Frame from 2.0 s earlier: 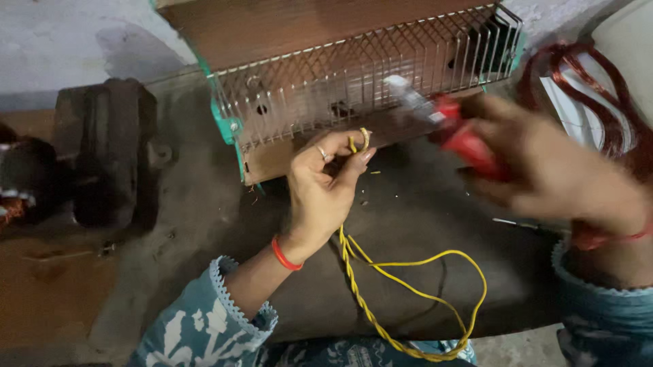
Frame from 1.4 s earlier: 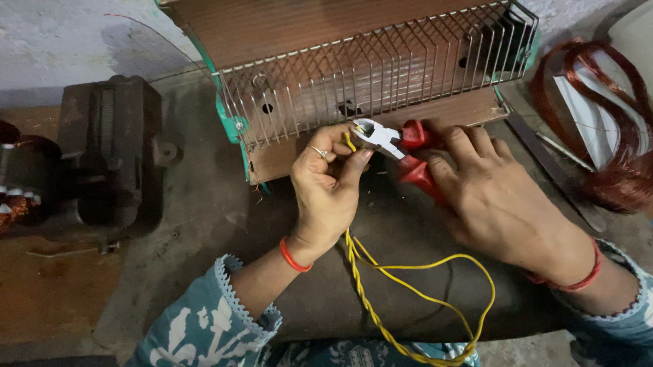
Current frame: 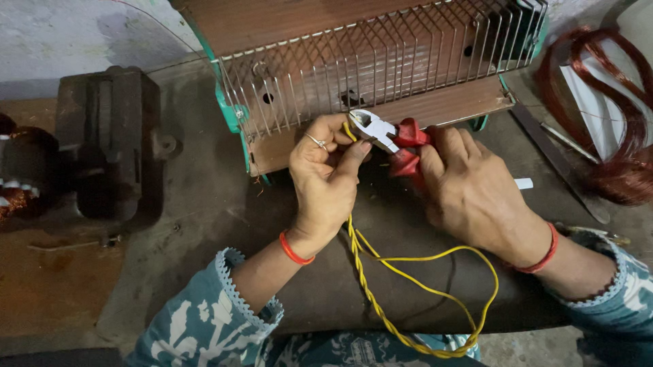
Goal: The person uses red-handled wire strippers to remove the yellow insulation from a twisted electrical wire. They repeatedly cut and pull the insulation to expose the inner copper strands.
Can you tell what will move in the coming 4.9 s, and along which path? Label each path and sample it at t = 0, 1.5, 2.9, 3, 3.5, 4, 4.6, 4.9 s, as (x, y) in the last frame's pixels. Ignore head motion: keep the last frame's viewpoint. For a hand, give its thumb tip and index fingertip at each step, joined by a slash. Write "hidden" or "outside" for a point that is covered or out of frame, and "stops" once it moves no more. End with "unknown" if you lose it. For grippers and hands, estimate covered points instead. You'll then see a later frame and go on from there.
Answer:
red-handled wire cutters: (410, 151) (436, 197) stops
twisted yellow wire: (360, 271) (356, 275) (352, 278) (352, 278) (350, 278) (349, 280) (354, 279) (355, 277)
left hand: (367, 142)/(361, 124) (400, 171)/(405, 163) (398, 165)/(396, 163) (399, 166)/(397, 163) (395, 170)/(395, 164) (401, 173)/(398, 169) (394, 165)/(394, 165) (388, 150)/(384, 149)
right hand: (420, 182)/(423, 150) (419, 159)/(415, 151) (411, 161)/(409, 154) (409, 164)/(407, 154) (411, 164)/(413, 158) (417, 163)/(409, 157) (408, 162)/(416, 157) (419, 203)/(422, 163)

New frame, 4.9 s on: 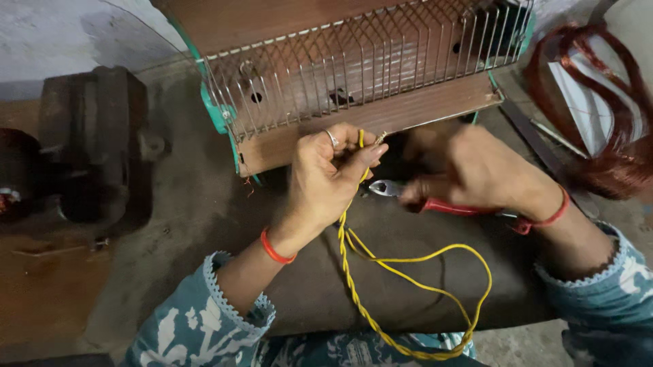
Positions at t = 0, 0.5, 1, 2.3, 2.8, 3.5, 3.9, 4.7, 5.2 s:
red-handled wire cutters: (431, 200) (426, 193) (429, 176) (418, 133) (418, 141) (427, 154) (420, 142) (423, 142) (428, 131)
left hand: (380, 148)/(376, 147) (373, 145)/(370, 135) (363, 137)/(363, 128) (361, 139)/(362, 127) (363, 140)/(365, 131) (366, 138)/(367, 133) (358, 133)/(358, 122) (358, 136)/(359, 127) (357, 137)/(360, 120)
right hand: (413, 201)/(415, 161) (445, 221)/(438, 155) (468, 208)/(428, 165) (433, 172)/(426, 125) (432, 163)/(427, 135) (448, 192)/(425, 171) (435, 177)/(432, 144) (430, 175)/(433, 142) (432, 160)/(435, 122)

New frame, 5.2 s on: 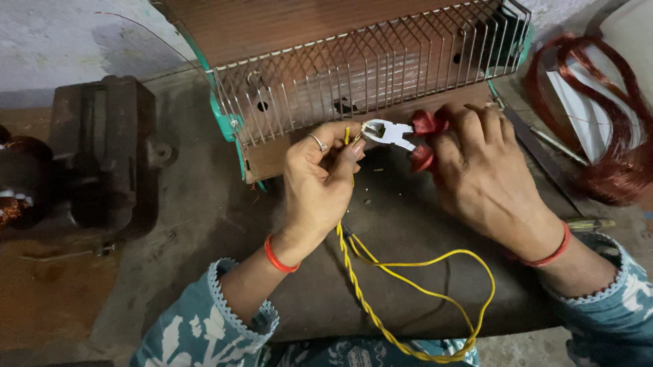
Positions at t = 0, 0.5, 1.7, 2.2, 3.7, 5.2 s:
red-handled wire cutters: (426, 141) (428, 137) (428, 141) (427, 143) (437, 175) (417, 159)
left hand: (359, 145)/(361, 130) (358, 146)/(362, 134) (355, 148)/(362, 140) (356, 147)/(360, 145) (368, 146)/(368, 137) (365, 144)/(363, 132)
right hand: (432, 169)/(435, 131) (432, 157)/(434, 124) (433, 159)/(428, 121) (439, 166)/(440, 131) (457, 206)/(436, 199) (421, 192)/(418, 158)

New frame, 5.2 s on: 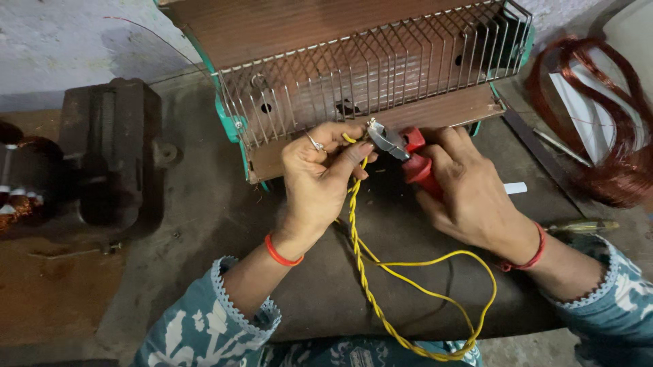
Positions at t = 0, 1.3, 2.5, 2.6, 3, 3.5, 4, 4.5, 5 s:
red-handled wire cutters: (416, 158) (431, 147) (417, 157) (418, 157) (423, 173) (457, 158) (434, 202) stops
left hand: (366, 144)/(364, 131) (365, 137)/(365, 121) (365, 142)/(365, 125) (364, 143)/(367, 126) (368, 142)/(370, 129) (369, 139)/(370, 128) (369, 142)/(371, 133) (378, 147)/(382, 140) (379, 149)/(384, 140)
right hand: (420, 191)/(418, 157) (433, 189)/(434, 144) (420, 195)/(422, 153) (422, 192)/(425, 154) (436, 209)/(419, 186) (477, 194)/(456, 171) (432, 155)/(436, 124) (402, 147)/(404, 115) (398, 150)/(393, 132)

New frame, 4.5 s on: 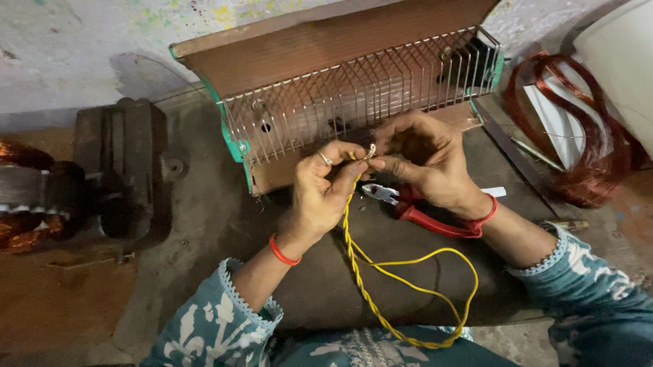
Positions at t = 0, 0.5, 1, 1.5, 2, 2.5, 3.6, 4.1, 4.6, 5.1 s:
left hand: (362, 163)/(365, 158) (363, 165)/(367, 158) (364, 164)/(365, 159) (369, 167)/(367, 157) (370, 169)/(369, 163) (366, 166)/(366, 157) (353, 160)/(349, 144) (362, 163)/(360, 148) (363, 164)/(362, 163) (365, 166)/(363, 161)
right hand: (381, 165)/(382, 139) (378, 166)/(374, 151) (377, 168)/(376, 153) (385, 164)/(382, 147) (384, 165)/(385, 149) (379, 164)/(377, 144) (365, 154)/(372, 147) (371, 144)/(381, 142) (371, 153)/(378, 141) (377, 150)/(373, 155)

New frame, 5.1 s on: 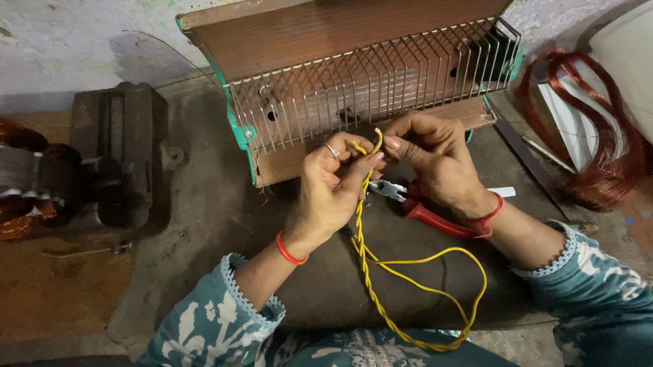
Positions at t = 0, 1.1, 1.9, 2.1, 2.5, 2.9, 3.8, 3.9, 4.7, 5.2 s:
red-handled wire cutters: (419, 204) (419, 204) (416, 206) (432, 184) (432, 144) (438, 147) (434, 159) (433, 159) (409, 165) (405, 162)
left hand: (375, 158)/(373, 152) (375, 150)/(373, 153) (361, 147)/(358, 145) (351, 141)/(351, 146) (350, 141)/(349, 149) (352, 140)/(352, 148) (358, 143)/(357, 155) (357, 143)/(357, 155) (342, 133)/(341, 145) (342, 133)/(341, 146)
right hand: (389, 141)/(384, 147) (404, 125)/(401, 152) (415, 226)/(404, 162) (463, 207)/(433, 153) (452, 179)/(434, 151) (453, 182)/(427, 162) (457, 190)/(429, 171) (456, 188)/(427, 169) (414, 190)/(419, 151) (408, 177)/(422, 145)

